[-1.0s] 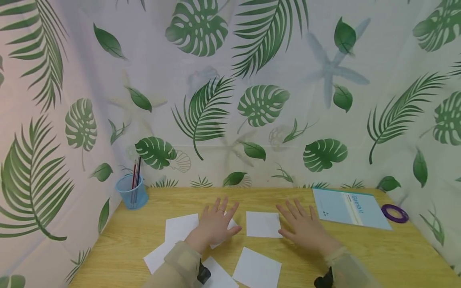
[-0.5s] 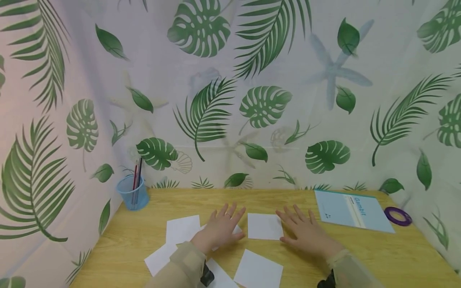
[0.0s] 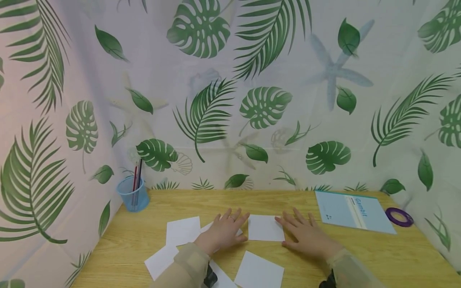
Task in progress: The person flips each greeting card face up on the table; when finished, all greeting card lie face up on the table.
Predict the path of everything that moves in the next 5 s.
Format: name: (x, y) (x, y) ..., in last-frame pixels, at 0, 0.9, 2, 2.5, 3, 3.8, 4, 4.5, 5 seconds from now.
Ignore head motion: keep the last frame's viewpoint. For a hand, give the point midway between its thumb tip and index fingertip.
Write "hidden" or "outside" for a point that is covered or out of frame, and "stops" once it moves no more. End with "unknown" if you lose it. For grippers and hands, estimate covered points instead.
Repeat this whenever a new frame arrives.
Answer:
left hand: (254, 219) (255, 228) (257, 229) (258, 229) (260, 230) (260, 223) (259, 220) (258, 212) (258, 208)
right hand: (281, 222) (280, 228) (282, 225) (283, 224) (284, 224) (284, 220) (283, 218) (286, 216) (288, 211)

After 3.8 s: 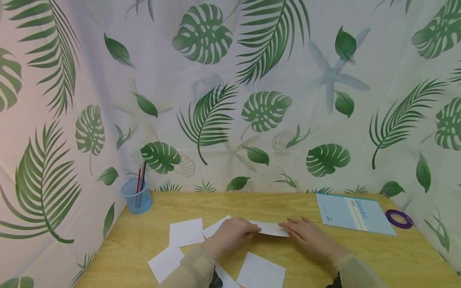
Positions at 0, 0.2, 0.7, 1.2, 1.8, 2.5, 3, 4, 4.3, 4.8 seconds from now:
white greeting card with red calligraphy: (269, 229) (271, 227) (270, 223) (270, 221) (270, 215) (273, 210) (276, 210) stops
left hand: (261, 224) (260, 221) (260, 213) (259, 209) (256, 201) (259, 199) (263, 200) (266, 208) stops
right hand: (285, 222) (284, 219) (287, 218) (289, 212) (289, 207) (292, 202) (294, 203) stops

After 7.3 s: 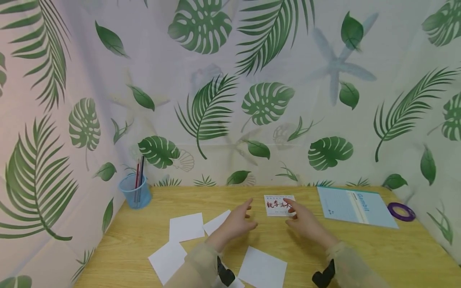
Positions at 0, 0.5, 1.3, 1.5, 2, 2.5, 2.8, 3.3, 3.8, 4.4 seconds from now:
left hand: (260, 205) (254, 209) (235, 215) (230, 215) (225, 214) (227, 221) stops
right hand: (288, 205) (283, 214) (258, 213) (256, 212) (251, 211) (247, 218) (246, 218) (245, 219) (244, 219) (243, 215)

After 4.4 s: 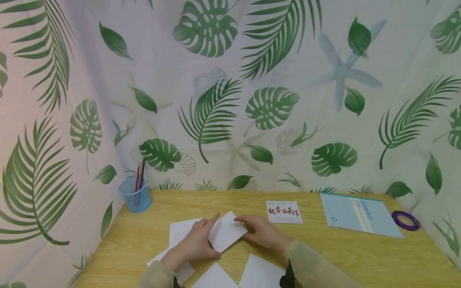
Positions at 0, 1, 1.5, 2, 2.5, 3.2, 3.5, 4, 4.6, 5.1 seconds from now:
white greeting card with red calligraphy: (228, 232) (227, 229) (228, 227) (228, 226) (231, 222) (233, 219) (235, 217) (239, 214) (241, 212) (244, 210)
left hand: (229, 227) (233, 227) (227, 219) (224, 217) (223, 212) (224, 208) (226, 207) (229, 205) (231, 204) (234, 204)
right hand: (245, 220) (249, 214) (250, 212) (252, 211) (255, 207) (257, 203) (259, 203) (262, 202) (263, 203) (266, 202)

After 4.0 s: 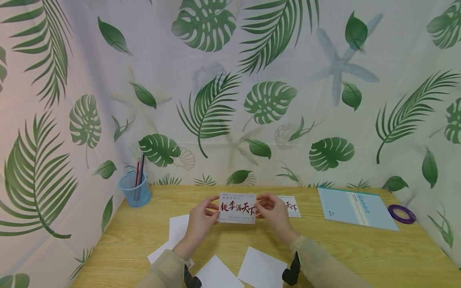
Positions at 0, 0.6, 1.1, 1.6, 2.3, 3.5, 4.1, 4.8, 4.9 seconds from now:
white greeting card with red calligraphy: (238, 208) (239, 206) (243, 204) (245, 204) stops
left hand: (228, 199) (230, 199) (233, 199) (236, 201) stops
right hand: (260, 197) (261, 198) (264, 197) (267, 197) (268, 199) stops

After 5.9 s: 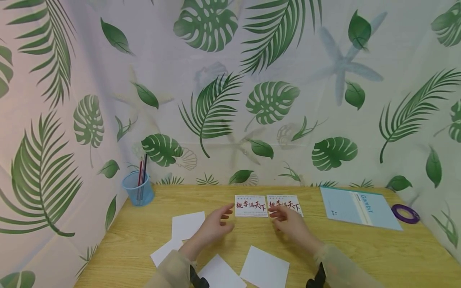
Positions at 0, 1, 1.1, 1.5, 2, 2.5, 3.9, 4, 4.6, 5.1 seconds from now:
left hand: (241, 209) (247, 229) (248, 231) (253, 240) (256, 246) (256, 250) (260, 255) stops
right hand: (275, 210) (279, 225) (280, 227) (280, 237) (279, 254) (281, 263) (279, 267) (279, 267) (279, 269) (280, 271)

